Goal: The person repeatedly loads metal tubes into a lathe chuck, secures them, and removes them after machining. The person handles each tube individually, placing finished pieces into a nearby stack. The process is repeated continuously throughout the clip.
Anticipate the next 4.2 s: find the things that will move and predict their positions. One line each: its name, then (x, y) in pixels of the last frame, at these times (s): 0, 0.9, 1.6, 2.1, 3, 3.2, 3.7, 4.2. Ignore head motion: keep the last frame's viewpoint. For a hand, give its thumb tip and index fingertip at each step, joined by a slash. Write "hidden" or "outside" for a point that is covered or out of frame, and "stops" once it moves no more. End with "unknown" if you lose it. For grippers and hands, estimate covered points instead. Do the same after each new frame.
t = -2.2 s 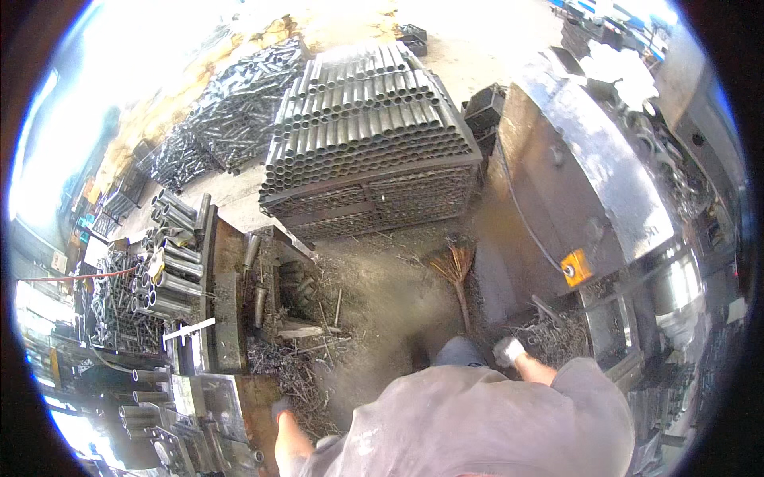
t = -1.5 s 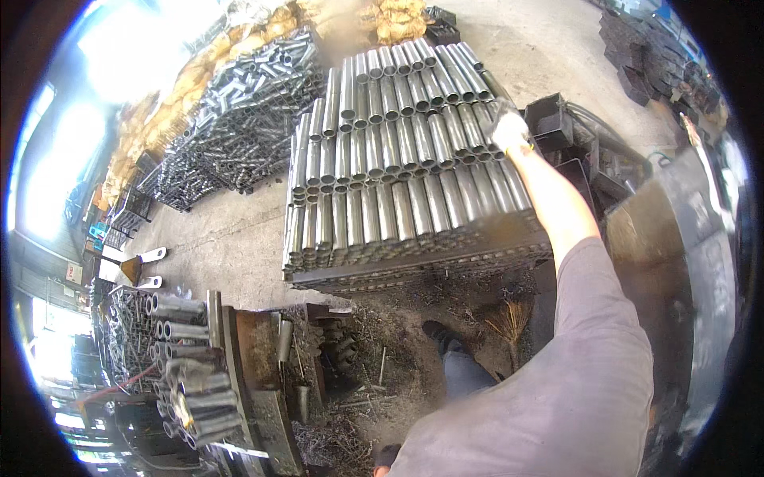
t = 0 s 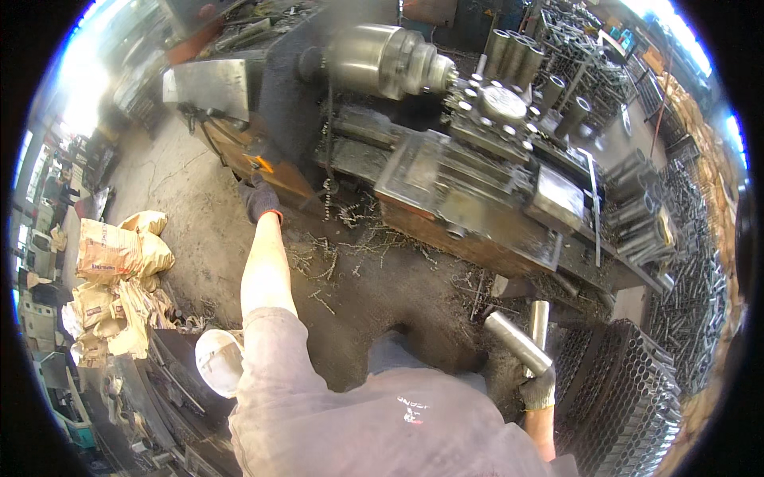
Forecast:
steel tube: (538, 332) (476, 213) (420, 169) (428, 173) (430, 137) stops
steel tube: (517, 342) (476, 114) (514, 55) (503, 60) stops
steel tube: (451, 76) (451, 76) (451, 76) (451, 76) hidden hidden (471, 95) (469, 107)
left hand: (254, 174)/(250, 180) (448, 227)/(448, 183) (436, 182)/(435, 162) (431, 190)/(429, 153) (438, 101)/(451, 73) (461, 87)/(472, 71) (456, 88)/(470, 74) (456, 95)/(457, 78)
right hand: (544, 354)/(529, 347) (476, 193)/(480, 154) (501, 73)/(513, 73) (462, 111)/(455, 115) (454, 108)/(461, 103) (468, 103)/(467, 104) (464, 108)/(454, 108) (483, 121)/(475, 120)

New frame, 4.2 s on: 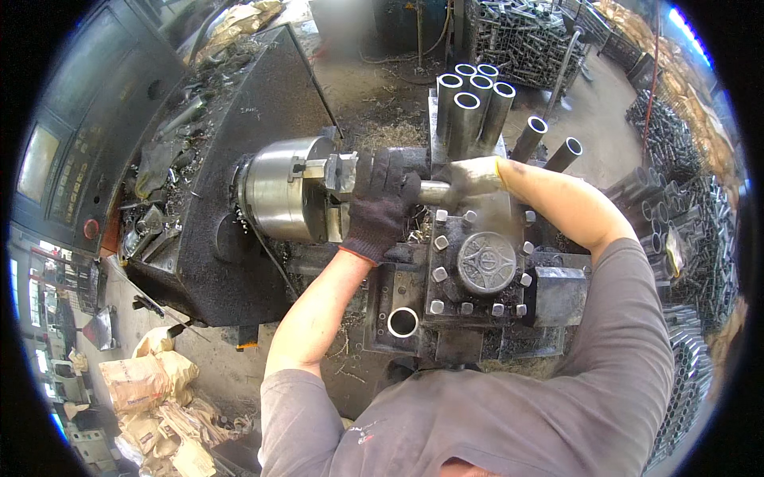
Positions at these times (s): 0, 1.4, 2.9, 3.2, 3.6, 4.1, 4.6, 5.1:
steel tube: (402, 323) (405, 322) (435, 190) (393, 180) (406, 187) (406, 187) (406, 187) hidden
steel tube: (434, 192) hidden hidden hidden (496, 170) (611, 257) (468, 364) (344, 474)
left hand: (415, 200)/(411, 179) (415, 328)/(410, 290) (228, 347)/(243, 356) (230, 346)/(242, 354) (230, 348)/(232, 352) (128, 191)/(107, 169) (334, 365)/(328, 355) (374, 445)/(357, 437)
right hand: (454, 202)/(444, 197) (466, 237)/(455, 210) (464, 203)/(465, 192) (402, 201)/(391, 177) (500, 184)/(498, 179) (612, 257)/(614, 256) (450, 359)/(459, 339) (352, 473)/(339, 460)

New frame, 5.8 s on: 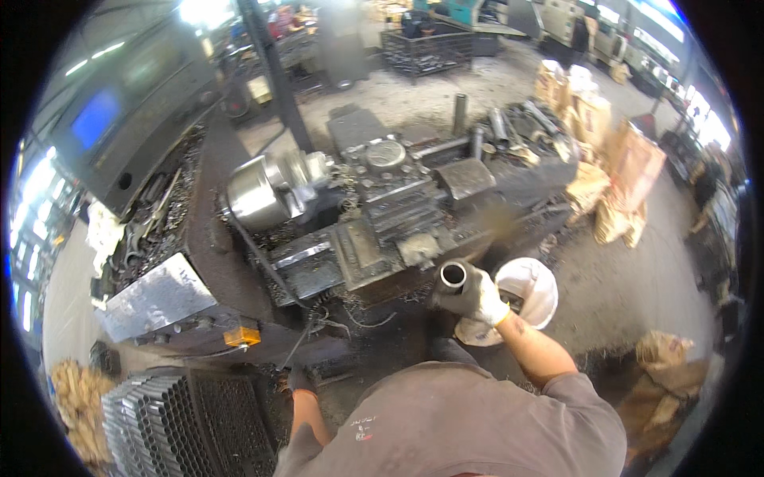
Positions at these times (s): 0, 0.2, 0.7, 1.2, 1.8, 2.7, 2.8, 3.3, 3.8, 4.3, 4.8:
steel tube: (451, 280) (428, 226) (423, 224) (423, 224) (423, 224) (423, 224) (423, 224) (409, 216) (350, 162) (318, 174) (318, 157)
steel tube: (327, 165) (327, 165) (327, 165) (327, 165) (322, 168) (464, 116) (521, 172) hidden hidden hidden hidden
left hand: (313, 369)/(305, 364) (261, 382)/(256, 384) (243, 363)/(246, 366) (295, 367)/(293, 369) (326, 225)/(313, 205) (320, 170)/(307, 149) (295, 148)/(272, 138) (293, 158)/(274, 147) (243, 360)/(250, 347) (242, 364)/(251, 363) (204, 155)/(179, 138)
right hand: (438, 296)/(443, 271) (418, 243)/(420, 221) (399, 154)/(384, 145) (355, 148)/(350, 150) (341, 185)/(344, 175) (477, 148)/(482, 126) (525, 203)/(532, 196) (405, 225)/(400, 217) (382, 163)/(379, 157) (333, 161)/(320, 154) (441, 183)/(422, 170)

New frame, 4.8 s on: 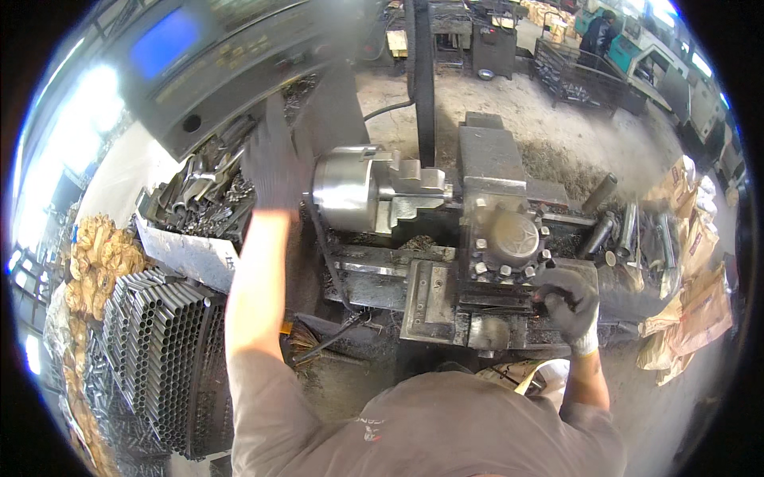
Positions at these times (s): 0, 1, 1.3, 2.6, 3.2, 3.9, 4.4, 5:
steel tube: hidden hidden hidden (150, 296) outside hidden hidden hidden
steel tube: hidden hidden hidden (151, 282) outside hidden hidden hidden
left hand: (297, 126)/(269, 94) outside outside (302, 472)/(312, 475) outside outside outside outside
right hand: (552, 300)/(544, 278) (322, 417)/(313, 412) (230, 405)/(232, 397) (153, 293)/(154, 284) outside unknown

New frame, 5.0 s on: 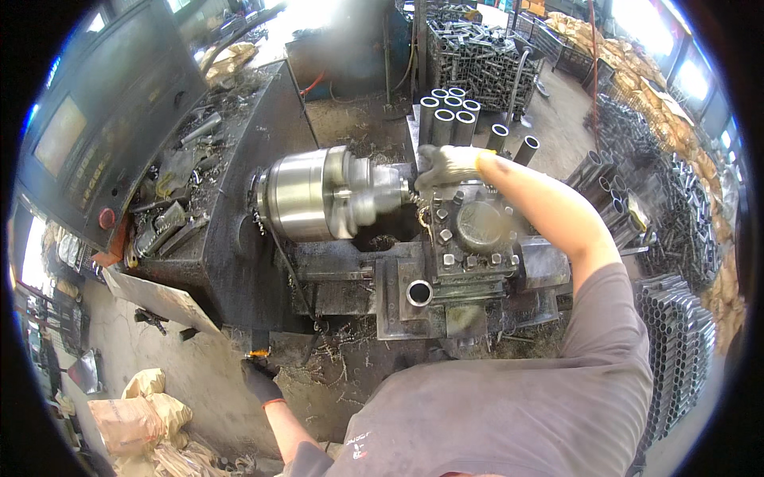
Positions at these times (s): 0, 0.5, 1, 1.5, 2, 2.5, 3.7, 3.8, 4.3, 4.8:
steel tube: (405, 190) (405, 190) (405, 190) (415, 192) (487, 163) hidden hidden hidden (466, 176) (571, 213)
steel tube: (419, 295) (419, 295) (419, 295) (419, 295) (419, 295) (419, 202) (424, 191) (412, 189) (402, 196) (402, 196)
left hand: (243, 360)/(255, 357) (309, 379)/(312, 382) (343, 314)/(328, 301) (409, 187)/(403, 166) (412, 303)/(393, 271) (408, 216)/(376, 194) (233, 369)/(250, 374) (233, 367)/(250, 374) (217, 360)/(210, 363) (147, 178)/(127, 174)
right hand: (422, 186)/(426, 162) (437, 137)/(432, 137) (416, 184)/(417, 177) (430, 193)/(421, 198) (481, 182)/(478, 165) (436, 175)/(437, 167) (445, 202)/(442, 193) (418, 199)/(411, 191) (479, 185)/(476, 170) (572, 225)/(573, 199)

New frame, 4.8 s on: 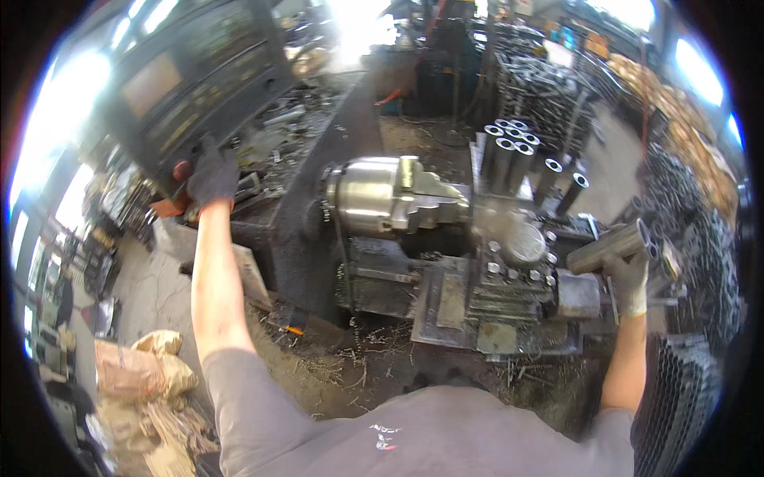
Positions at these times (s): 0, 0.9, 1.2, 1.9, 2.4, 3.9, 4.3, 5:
steel tube: (606, 247) (450, 394) outside outside hidden hidden hidden hidden
left hand: (229, 146)/(208, 138) outside outside outside outside outside outside unknown
right hand: (606, 257)/(610, 234) (458, 406)/(446, 387) outside/(345, 472) outside outside unknown

